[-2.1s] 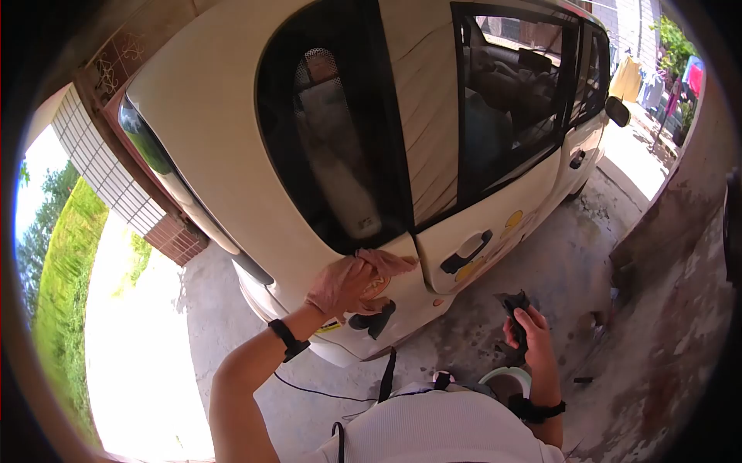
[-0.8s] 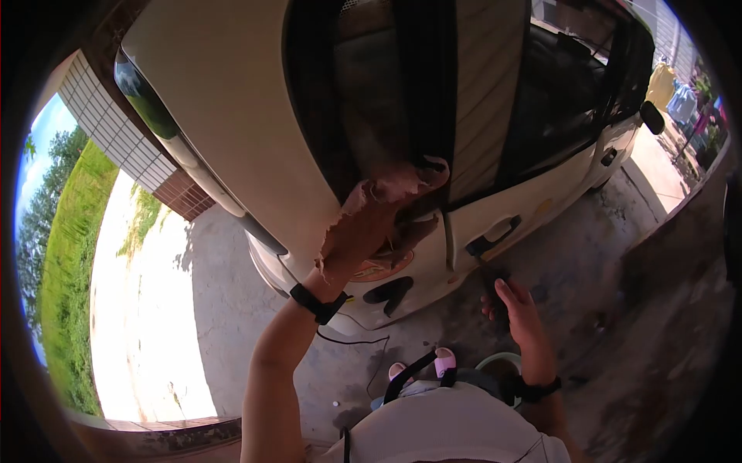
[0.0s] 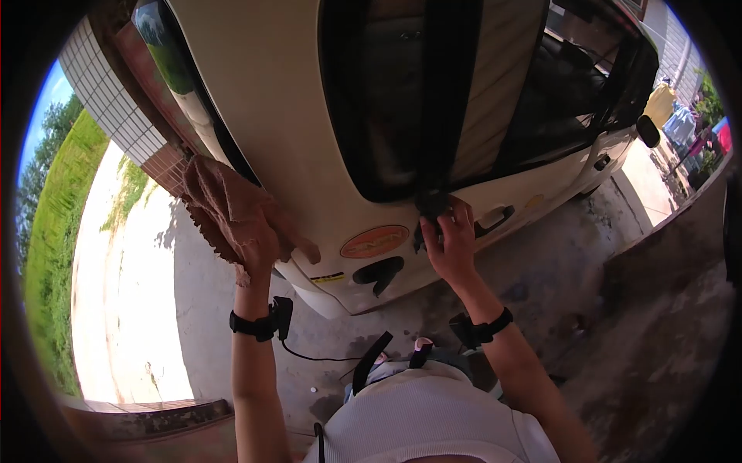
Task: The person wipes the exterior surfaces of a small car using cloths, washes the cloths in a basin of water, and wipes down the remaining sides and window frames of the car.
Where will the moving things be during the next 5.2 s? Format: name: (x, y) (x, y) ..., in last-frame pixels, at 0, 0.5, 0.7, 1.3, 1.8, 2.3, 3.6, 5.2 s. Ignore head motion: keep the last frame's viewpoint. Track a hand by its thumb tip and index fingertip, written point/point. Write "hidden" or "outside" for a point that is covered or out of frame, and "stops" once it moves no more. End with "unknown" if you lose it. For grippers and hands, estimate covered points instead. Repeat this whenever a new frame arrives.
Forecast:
pinkish-brown cloth: (238, 214) (252, 192) (249, 200) (261, 204) (266, 192) (278, 68) (348, 48) (480, 197)
dark grey cloth: (430, 214) (368, 216) (423, 218) (280, 90) (340, 203) outside (419, 88) (495, 176)
left hand: (264, 201)/(257, 194) (251, 156)/(217, 148) (251, 158)/(197, 149) (263, 171)/(226, 154) (305, 191)/(291, 158) (319, 67)/(315, 29) (390, 52)/(385, 21) (294, 137)/(284, 105)
right hand: (429, 220)/(435, 206) (366, 237)/(375, 212) (428, 223)/(434, 202) (285, 136)/(292, 81) (348, 194)/(343, 170) outside (384, 113)/(396, 88) (452, 190)/(481, 179)

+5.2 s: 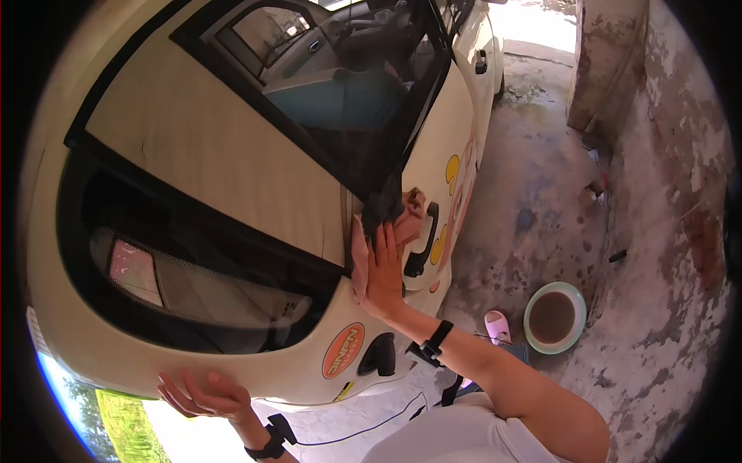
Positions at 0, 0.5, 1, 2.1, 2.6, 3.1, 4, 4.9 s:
pinkish-brown cloth: (388, 237) (450, 109) hidden (443, 76) (448, 77) (481, 135) outside outside
dark grey cloth: (384, 206) (457, 95) hidden (432, 60) (461, 102) (444, 38) outside outside
right hand: (361, 256)/(373, 225) (432, 96)/(428, 92) unknown

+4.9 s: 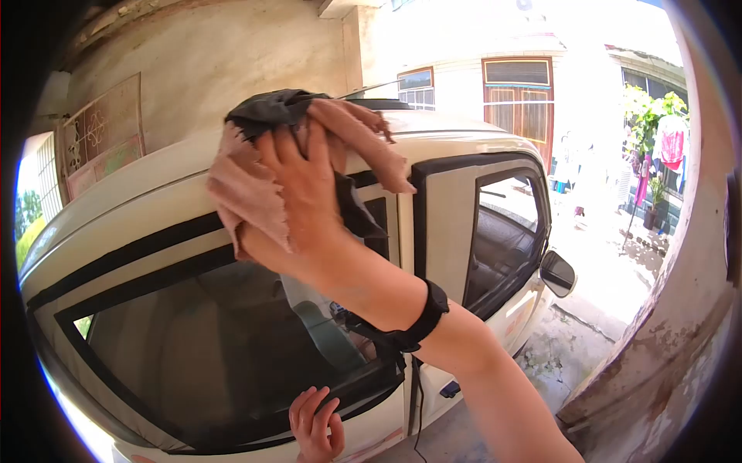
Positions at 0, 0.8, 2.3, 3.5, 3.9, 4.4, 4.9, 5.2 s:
pinkish-brown cloth: (290, 168) (359, 163) (216, 227) (468, 285) (473, 397) (459, 386) (475, 189) (448, 304)
dark grey cloth: (284, 116) (319, 136) (168, 168) (448, 257) (462, 427) (468, 363) (440, 176) (421, 324)
black-edged mesh window screen: (481, 231) (481, 231) (481, 231) (481, 231) (481, 231) (491, 253) (492, 238) (487, 231)
left hand: (333, 415)/(335, 400) (278, 426)/(272, 412) (153, 446)/(157, 437) (346, 434)/(352, 423) (446, 351)/(450, 342) (469, 365)/(460, 350) (469, 366)/(473, 344) (462, 377)/(470, 359)
right hand: (242, 209)/(225, 170) (326, 181)/(318, 157) (195, 204)/(200, 165) (424, 300)/(450, 274) (485, 394)/(476, 403) (455, 388)/(455, 378) (428, 218)/(439, 187) (417, 328)/(411, 301)

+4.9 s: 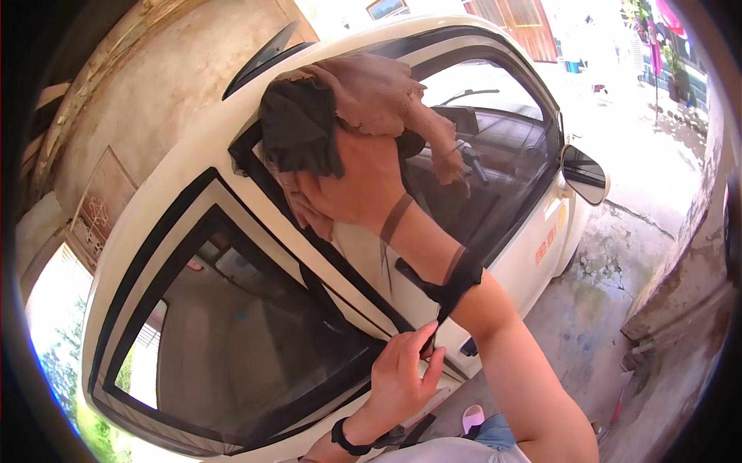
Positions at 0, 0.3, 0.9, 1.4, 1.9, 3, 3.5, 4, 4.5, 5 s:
pinkish-brown cloth: (365, 116) (413, 265) (422, 241) (428, 234) (359, 204) (472, 281) (541, 226) (534, 217) (524, 226) (548, 195)
dark grey cloth: (301, 127) (378, 300) (389, 270) (407, 251) (319, 233) (460, 324) (529, 234) (541, 199) (537, 208) (555, 185)
black-edged mesh window screen: (417, 174) (406, 167) (395, 179) (394, 182) (384, 181) (407, 189) (427, 183) (436, 166) (449, 158) (433, 174)
left hand: (442, 348)/(435, 324) (440, 359)/(441, 340) (449, 369)/(450, 349) (449, 364)/(450, 343) (443, 362)/(449, 344) (442, 355)/(438, 341) (402, 318)/(389, 316) (383, 252)/(349, 228) (387, 258)/(346, 231) (401, 258)/(348, 227)
right hand: (307, 186)/(308, 141) (378, 303)/(356, 276) (382, 267)/(376, 215) (397, 268)/(400, 210) (330, 263)/(322, 232) (459, 304)/(447, 297) (509, 248)/(507, 238) (523, 205)/(528, 200) (518, 216)/(523, 204) (533, 187)/(532, 186)

